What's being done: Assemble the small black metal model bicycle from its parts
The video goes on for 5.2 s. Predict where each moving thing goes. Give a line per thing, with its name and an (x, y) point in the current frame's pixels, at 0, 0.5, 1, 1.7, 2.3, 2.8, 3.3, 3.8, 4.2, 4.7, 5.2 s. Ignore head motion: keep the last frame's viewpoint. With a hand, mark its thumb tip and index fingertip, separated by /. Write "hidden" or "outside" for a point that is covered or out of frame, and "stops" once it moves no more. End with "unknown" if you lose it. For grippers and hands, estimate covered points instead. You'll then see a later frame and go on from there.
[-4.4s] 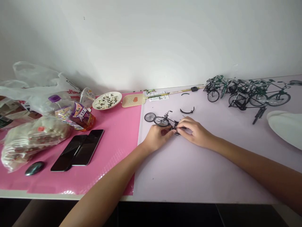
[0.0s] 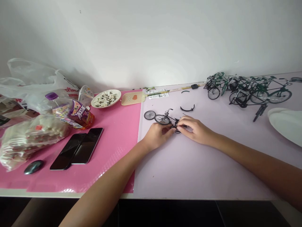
left hand: (175, 129)/(172, 135) (175, 129)/(173, 135) (175, 128)/(174, 132) (178, 129)/(175, 128) (175, 124)/(172, 122) (176, 124)/(171, 121) (179, 130)/(172, 121) (175, 126)/(172, 121) (176, 125)/(170, 122) (174, 123)/(170, 122) (172, 124)/(171, 124)
right hand: (178, 128)/(178, 130) (178, 128)/(179, 130) (178, 129)/(177, 128) (178, 127)/(177, 128) (179, 126)/(177, 124) (177, 127)/(176, 128) (180, 125)/(177, 128) (179, 126)/(177, 128) (179, 127)/(177, 129) (179, 126)/(179, 129) (181, 123)/(183, 115)

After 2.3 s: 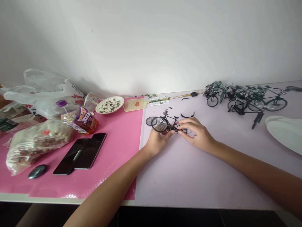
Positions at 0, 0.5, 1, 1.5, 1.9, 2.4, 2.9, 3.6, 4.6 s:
partly assembled black model bicycle: (168, 124) (167, 123) (167, 124) (167, 123) (166, 123) (166, 123) (168, 123) (172, 123) (176, 120)
left hand: (176, 130)/(173, 128) (177, 131)/(172, 127) (180, 136)/(173, 127) (176, 132)/(173, 128) (177, 132)/(171, 128) (175, 129)/(171, 129) (173, 130)/(172, 130) (174, 131)/(174, 127) (175, 132)/(170, 128)
right hand: (180, 132)/(178, 130) (178, 133)/(177, 134) (181, 131)/(178, 134) (180, 132)/(178, 135) (180, 133)/(178, 135) (180, 133)/(180, 135) (182, 130)/(184, 121) (183, 129)/(185, 119) (185, 126)/(193, 122)

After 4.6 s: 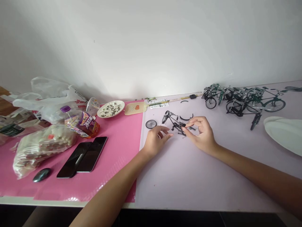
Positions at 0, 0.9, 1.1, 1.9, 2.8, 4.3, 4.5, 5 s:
partly assembled black model bicycle: (175, 123) (167, 121) (168, 122) (167, 123) (176, 126) (180, 130) (179, 130) (173, 135)
small thin screwdriver: (191, 128) (191, 128) (191, 128) (190, 126) (200, 121) (189, 135) (190, 136) (182, 142)
left hand: (174, 135)/(169, 131) (164, 135)/(171, 132) (164, 135)/(171, 133) (164, 135)/(170, 132) (161, 134)/(173, 131) (167, 137)/(178, 131) (170, 132)/(164, 121) (176, 131)/(176, 133)
right hand: (184, 128)/(191, 125) (191, 120)/(188, 122) (189, 122)/(193, 125) (188, 124)/(183, 124) (199, 112)/(196, 116) (182, 130)/(189, 136) (182, 129)/(189, 135) (177, 134)/(181, 140)

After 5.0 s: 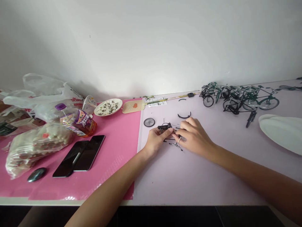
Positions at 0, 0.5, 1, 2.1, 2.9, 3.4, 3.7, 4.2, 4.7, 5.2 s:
small thin screwdriver: (180, 139) (183, 126) (178, 127) (178, 128) (179, 129) (178, 129) (178, 128) (179, 130) (185, 133) (180, 138)
left hand: (174, 129)/(174, 131) (172, 127)/(172, 130) (173, 129)/(172, 131) (173, 129)/(171, 134) (172, 128)/(167, 136) (172, 127)/(162, 138) (171, 129)/(165, 137) (170, 128)/(164, 137) (170, 128)/(166, 135) (170, 128)/(168, 133)
right hand: (175, 132)/(179, 137) (181, 126)/(178, 126) (179, 128)/(175, 128) (181, 130)/(175, 131) (177, 130)/(182, 135) (177, 131)/(179, 135) (178, 129)/(184, 137) (177, 131)/(181, 134) (184, 126)/(185, 133) (179, 136)/(175, 138)

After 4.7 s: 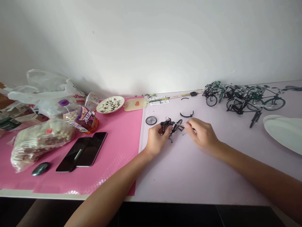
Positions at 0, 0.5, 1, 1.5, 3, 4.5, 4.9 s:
small thin screwdriver: (188, 131) (182, 136) (190, 131) (185, 126) (184, 128) (184, 129) (185, 126)
left hand: (173, 126)/(168, 134) (172, 127)/(170, 132) (170, 123)/(169, 128) (170, 125)/(173, 127) stops
right hand: (186, 124)/(188, 131) (182, 135)/(178, 137) (182, 131)/(183, 133) (182, 127)/(180, 126) (180, 129)/(181, 131) (180, 130)/(181, 132) (182, 127)/(182, 129)

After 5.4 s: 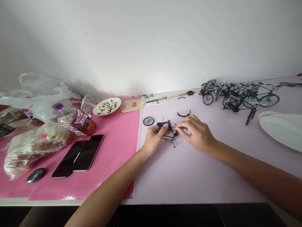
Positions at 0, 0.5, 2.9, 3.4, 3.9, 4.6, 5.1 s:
partly assembled black model bicycle: (169, 132) (168, 131) (164, 127) (164, 127) (176, 119) stops
left hand: (170, 124)/(171, 129) (175, 130)/(171, 129) (165, 123)/(164, 124) (162, 121)/(163, 123) (153, 111)/(164, 127) (101, 148)/(95, 149) (151, 131)/(148, 120)
right hand: (178, 128)/(177, 130) (178, 128)/(176, 128) (196, 107)/(205, 115) (174, 129)/(173, 132) (182, 120)/(196, 125) (182, 119)/(196, 122) (184, 118)/(196, 121)

